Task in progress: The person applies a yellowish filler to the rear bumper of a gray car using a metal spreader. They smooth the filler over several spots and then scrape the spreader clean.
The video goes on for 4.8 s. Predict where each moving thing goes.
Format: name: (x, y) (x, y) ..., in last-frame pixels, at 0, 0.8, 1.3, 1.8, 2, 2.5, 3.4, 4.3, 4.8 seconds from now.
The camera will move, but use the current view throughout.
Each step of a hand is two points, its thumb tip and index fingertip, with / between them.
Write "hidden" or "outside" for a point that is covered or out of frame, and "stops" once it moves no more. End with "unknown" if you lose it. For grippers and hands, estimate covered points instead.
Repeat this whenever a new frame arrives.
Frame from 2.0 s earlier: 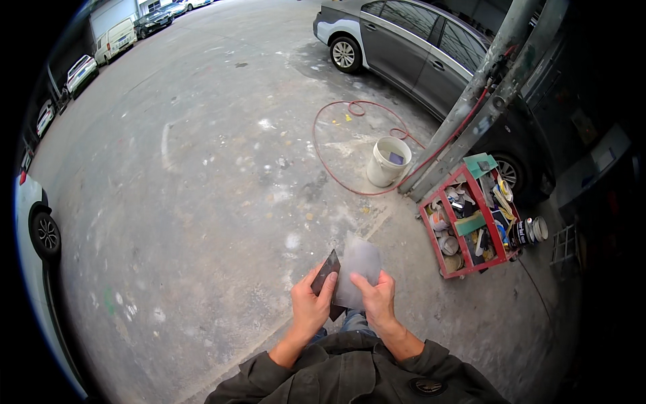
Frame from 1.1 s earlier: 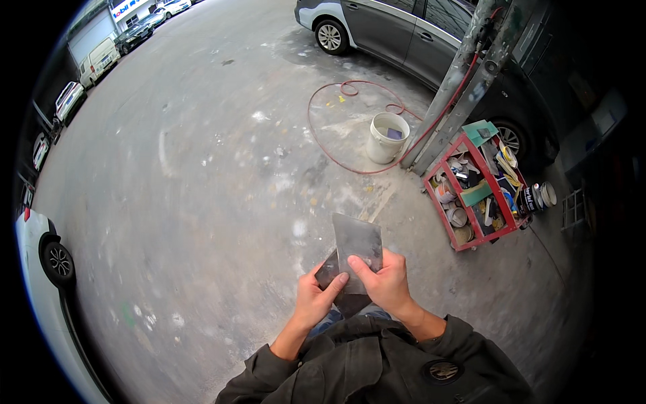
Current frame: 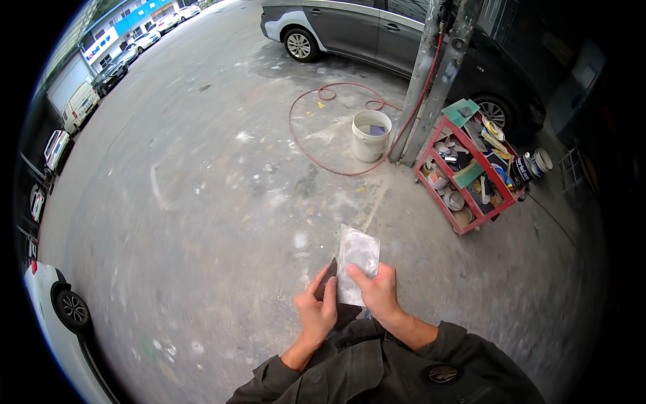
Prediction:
dark metal spreader: (333, 291) (299, 263) (293, 270) (300, 290) (303, 283) (300, 266) (319, 263) (337, 275) (394, 235)
light silver metal spreader: (358, 263) (351, 258) (355, 240) (346, 262) (337, 265) (335, 265) (353, 248) (360, 247) (402, 210)
left hand: (334, 280)/(327, 267) (298, 262)/(300, 259) (323, 269)/(319, 260) (330, 286)/(322, 273) (329, 293)/(322, 279) (317, 275)/(310, 272) (326, 266)/(322, 260) (348, 270)/(341, 269) (392, 233)/(384, 212)
right hand: (351, 266)/(351, 267) (348, 259)/(346, 259) (349, 244)/(347, 244) (340, 265)/(344, 268) (336, 272)/(344, 274) (330, 269)/(334, 271) (346, 251)/(344, 252) (351, 254)/(354, 254) (402, 209)/(395, 212)

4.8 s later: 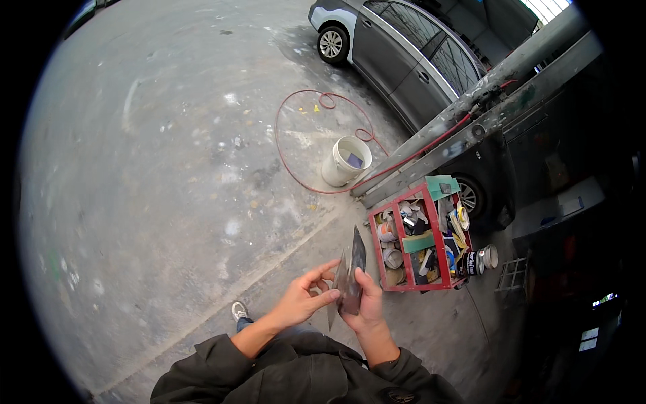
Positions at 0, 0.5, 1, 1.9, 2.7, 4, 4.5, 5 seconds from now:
dark metal spreader: (337, 291) (351, 252) (319, 246) (315, 242) (299, 277) (298, 233) (296, 262) (303, 272)
light silver metal spreader: (355, 271) (383, 250) (346, 243) (343, 224) (333, 249) (333, 250) (320, 256) (326, 239)
left hand: (337, 290)/(336, 263) (350, 259)/(353, 247) (325, 243)/(325, 230) (319, 225)/(315, 214) (308, 257)/(308, 245) (308, 248)/(305, 248) (300, 271)/(294, 270) (308, 271)/(309, 264)
right hand: (356, 270)/(347, 269) (382, 250)/(377, 243) (338, 243)/(339, 245) (336, 223)/(336, 223) (327, 250)/(330, 252) (327, 249)/(327, 248) (316, 260)/(322, 261) (324, 251)/(329, 249)

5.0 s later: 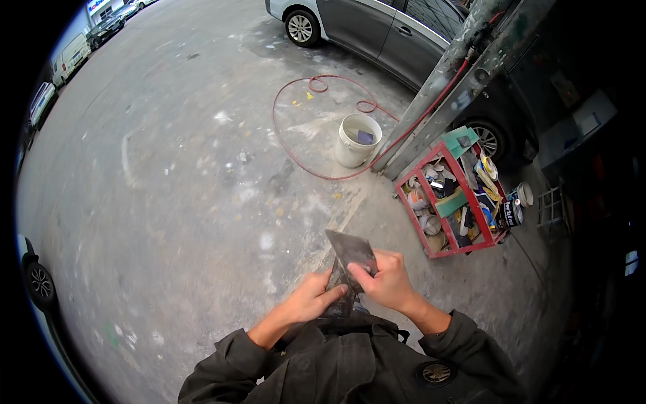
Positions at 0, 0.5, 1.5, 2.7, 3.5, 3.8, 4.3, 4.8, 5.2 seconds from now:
dark metal spreader: (340, 290) (340, 282) (338, 266) (321, 272) (331, 253) (335, 275) (344, 295) (340, 281) (346, 306)
light silver metal spreader: (353, 256) (353, 246) (377, 239) (347, 234) (374, 244) (369, 262) (366, 264) (376, 264) (364, 257)
left hand: (345, 289)/(344, 279) (343, 288)/(346, 268) (335, 286)/(344, 270) (323, 289)/(330, 269) (341, 269)/(342, 259) (347, 275)/(344, 275) (338, 286)/(339, 290) (349, 273)/(345, 262) (350, 279)/(350, 280)
right hand: (355, 269)/(359, 265) (355, 258)/(363, 255) (367, 244)/(367, 234) (349, 245)/(355, 241) (370, 244)/(371, 236) (365, 267)/(368, 260) (363, 277)/(367, 270) (368, 265)/(369, 262) (365, 257)/(368, 254)

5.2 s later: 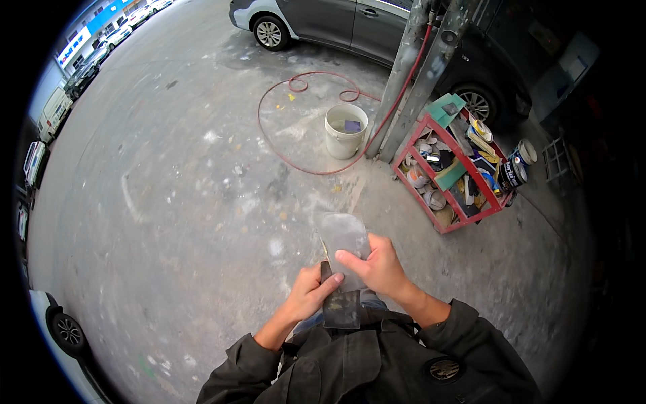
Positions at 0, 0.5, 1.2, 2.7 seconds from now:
dark metal spreader: (339, 299) (312, 262) (302, 259) (287, 294)
light silver metal spreader: (346, 247) (353, 252) (336, 278) hidden
left hand: (338, 272)/(340, 272) (304, 244)/(310, 243) (293, 239)/(303, 243) (286, 287)/(282, 291)
right hand: (346, 248)/(351, 244) (344, 253)/(350, 258) (349, 281)/(333, 268) (412, 294)/(412, 299)

